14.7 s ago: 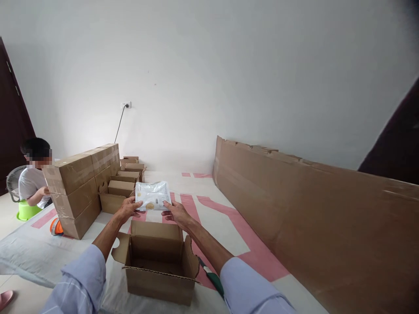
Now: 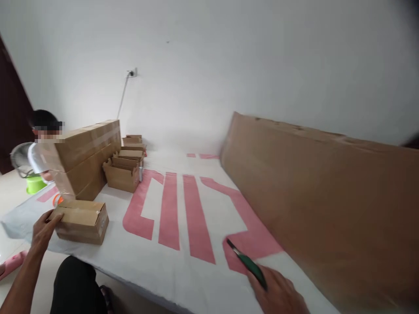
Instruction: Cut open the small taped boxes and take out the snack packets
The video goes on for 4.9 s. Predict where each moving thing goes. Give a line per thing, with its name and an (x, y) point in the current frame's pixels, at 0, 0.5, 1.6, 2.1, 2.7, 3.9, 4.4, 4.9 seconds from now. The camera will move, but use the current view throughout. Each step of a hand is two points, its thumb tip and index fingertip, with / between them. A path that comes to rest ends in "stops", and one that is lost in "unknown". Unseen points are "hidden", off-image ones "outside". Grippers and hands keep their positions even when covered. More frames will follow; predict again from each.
small cardboard box: (82, 222) (130, 225) (143, 232) (142, 236) (143, 236) (143, 234) (142, 231) (142, 229)
green utility knife: (249, 264) (260, 260) (189, 218) (115, 212) (110, 212) (113, 210) (142, 211) (179, 212)
left hand: (62, 213)/(58, 212) (113, 218)/(106, 212) (118, 219)/(118, 218) (119, 221)/(120, 216) (119, 221)/(121, 214) (118, 220)/(121, 213) (118, 219)/(122, 212) (117, 217)/(124, 209)
right hand: (251, 271)/(251, 267) (253, 269)/(253, 264) (201, 224)/(202, 227) (142, 212)/(141, 216) (138, 210)/(136, 213) (139, 206)/(139, 211) (162, 207)/(165, 211) (191, 206)/(195, 211)

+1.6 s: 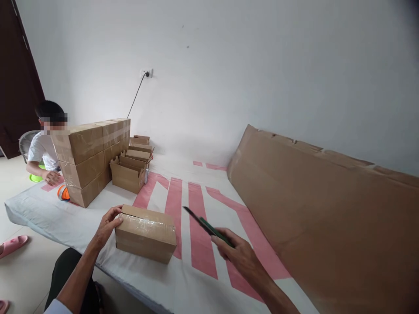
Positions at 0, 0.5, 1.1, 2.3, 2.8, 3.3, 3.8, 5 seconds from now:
small cardboard box: (146, 234) (124, 241) (120, 241) (140, 237) (151, 237) (159, 237) (163, 236) (168, 238)
green utility knife: (209, 229) (134, 212) (128, 211) (137, 210) (172, 216) (212, 222) (231, 258) (272, 294)
left hand: (123, 217)/(122, 215) (124, 219)/(125, 214) (124, 219)/(125, 212) (122, 218)/(126, 211) (123, 217)/(127, 210) (122, 215)/(129, 208) (123, 216)/(133, 206) (129, 234)/(136, 205)
right hand: (210, 234)/(209, 237) (150, 213)/(148, 217) (145, 211)/(143, 213) (147, 207)/(146, 212) (171, 211)/(173, 216) (203, 215)/(206, 220) (233, 269)/(225, 254) (167, 243)/(168, 226)

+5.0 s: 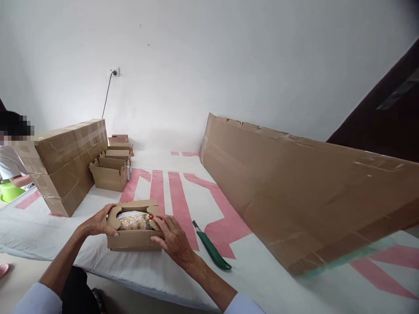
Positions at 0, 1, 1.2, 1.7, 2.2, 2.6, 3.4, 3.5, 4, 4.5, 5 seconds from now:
small cardboard box: (135, 229) (136, 228) (137, 229) (141, 240) stops
red rice cracker packet: (134, 222) (134, 222) (134, 222) (133, 222) (134, 222) (137, 215) (137, 211) (137, 212) (133, 204) (131, 171) (131, 168)
left hand: (116, 235)/(120, 206) (103, 219)/(106, 211) (108, 221)/(114, 215) (113, 221)/(117, 224) (114, 225)/(116, 227) (116, 211)/(117, 219) (114, 199)/(112, 207) (113, 199)/(113, 206) (123, 210)/(126, 198) (120, 182)/(121, 173) (122, 175)/(123, 172)
right hand: (153, 235)/(151, 219) (171, 221)/(164, 215) (168, 223)/(161, 222) (154, 222)/(152, 223) (155, 223)/(152, 222) (152, 222)/(149, 212) (149, 207)/(154, 188) (149, 205)/(153, 187) (144, 184)/(149, 168) (139, 179)/(139, 173) (141, 172)/(141, 170)

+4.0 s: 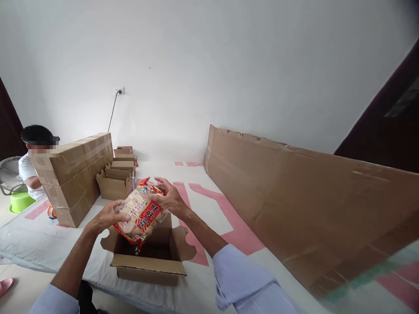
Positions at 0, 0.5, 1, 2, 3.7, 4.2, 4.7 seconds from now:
red rice cracker packet: (139, 213) (137, 182) (137, 178) (133, 182) (109, 195) stops
left hand: (130, 219)/(133, 208) (127, 192)/(128, 183) (129, 185)/(130, 182) (129, 195)/(126, 189) (116, 196)/(114, 202) (115, 197)/(113, 202) (113, 196)/(112, 199)
right hand: (150, 194)/(154, 178) (145, 189)/(145, 183) (147, 182)/(146, 181) (150, 191)/(150, 175) (126, 193)/(124, 195) (165, 226)/(163, 214) (165, 223)/(172, 221)

